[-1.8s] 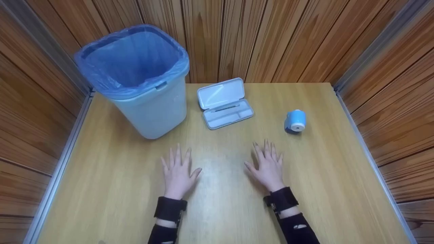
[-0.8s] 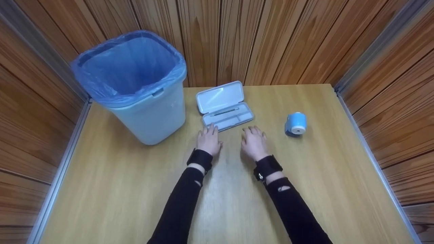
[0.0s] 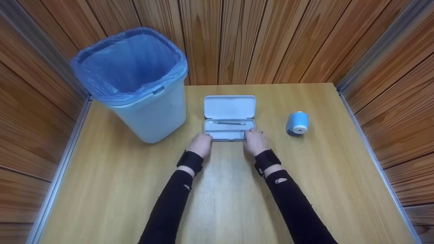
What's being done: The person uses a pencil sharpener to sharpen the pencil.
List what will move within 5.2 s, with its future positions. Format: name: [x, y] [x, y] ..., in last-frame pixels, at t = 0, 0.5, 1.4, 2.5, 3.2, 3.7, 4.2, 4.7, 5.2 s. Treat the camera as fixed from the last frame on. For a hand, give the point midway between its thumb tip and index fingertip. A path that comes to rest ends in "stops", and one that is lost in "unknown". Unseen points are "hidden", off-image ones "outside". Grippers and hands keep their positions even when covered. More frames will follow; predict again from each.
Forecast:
light blue hinged pencil case: [230, 119] [227, 127] stops
dark pencil: [229, 123] [229, 123] [230, 126] [231, 127] [231, 132] [235, 124] [246, 139] [237, 152] [233, 154]
left hand: [212, 143] [208, 149] [224, 134] [223, 134] [221, 133] [227, 133] [237, 144] [230, 137] [224, 146]
right hand: [249, 138] [251, 147] [250, 149] [250, 149] [250, 149] [245, 147] [237, 135] [234, 142] [237, 141]

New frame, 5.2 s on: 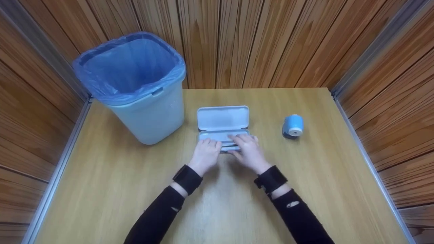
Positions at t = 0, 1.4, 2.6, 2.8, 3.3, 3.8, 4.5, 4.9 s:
dark pencil: [226, 146] [209, 144] [216, 159] [217, 159] [217, 161] [222, 161] [225, 161] [227, 162]
blue hand-crank pencil sharpener: [293, 125] [288, 133] [239, 163] stops
left hand: [220, 147] [203, 151] [208, 163] [209, 162] [209, 166] [217, 166] [223, 166] [224, 167]
right hand: [233, 143] [290, 134] [240, 164] stops

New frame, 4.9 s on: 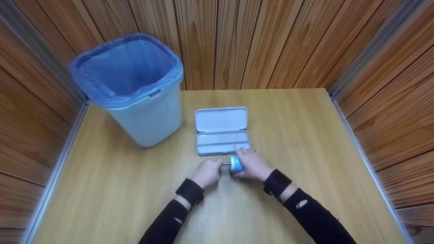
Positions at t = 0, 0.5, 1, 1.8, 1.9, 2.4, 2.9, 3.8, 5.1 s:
dark pencil: [226, 164] [215, 163] stops
blue hand-crank pencil sharpener: [238, 164] [242, 164] [246, 163] stops
left hand: [223, 169] [223, 162] [249, 163] stops
right hand: [238, 166] [250, 161] [260, 180] [262, 173] [262, 172] [261, 159] [259, 153] [258, 168] [263, 181]

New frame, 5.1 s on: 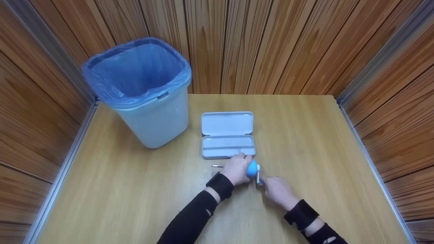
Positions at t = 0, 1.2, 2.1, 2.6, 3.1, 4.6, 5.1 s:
right hand: [267, 187] [266, 166] [262, 168] [265, 177] [264, 183] [268, 168] [265, 158]

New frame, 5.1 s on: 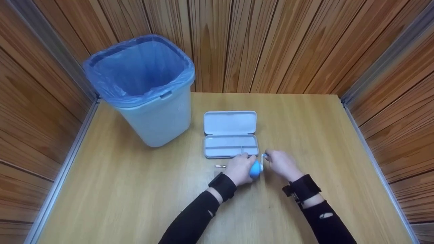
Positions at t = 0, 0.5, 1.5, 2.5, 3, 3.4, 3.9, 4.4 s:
right hand: [268, 158] [267, 159] [267, 175] [268, 186] [269, 186] [272, 176] [271, 164] [268, 158]

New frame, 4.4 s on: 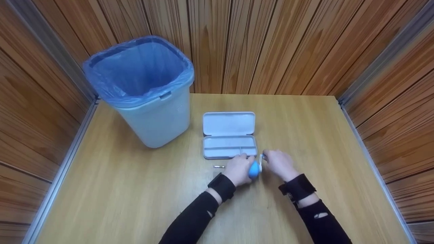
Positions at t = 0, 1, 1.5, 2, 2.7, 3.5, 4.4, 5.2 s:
right hand: [266, 159] [265, 176] [265, 184] [268, 188] [270, 180] [268, 162] [262, 163] [264, 178]

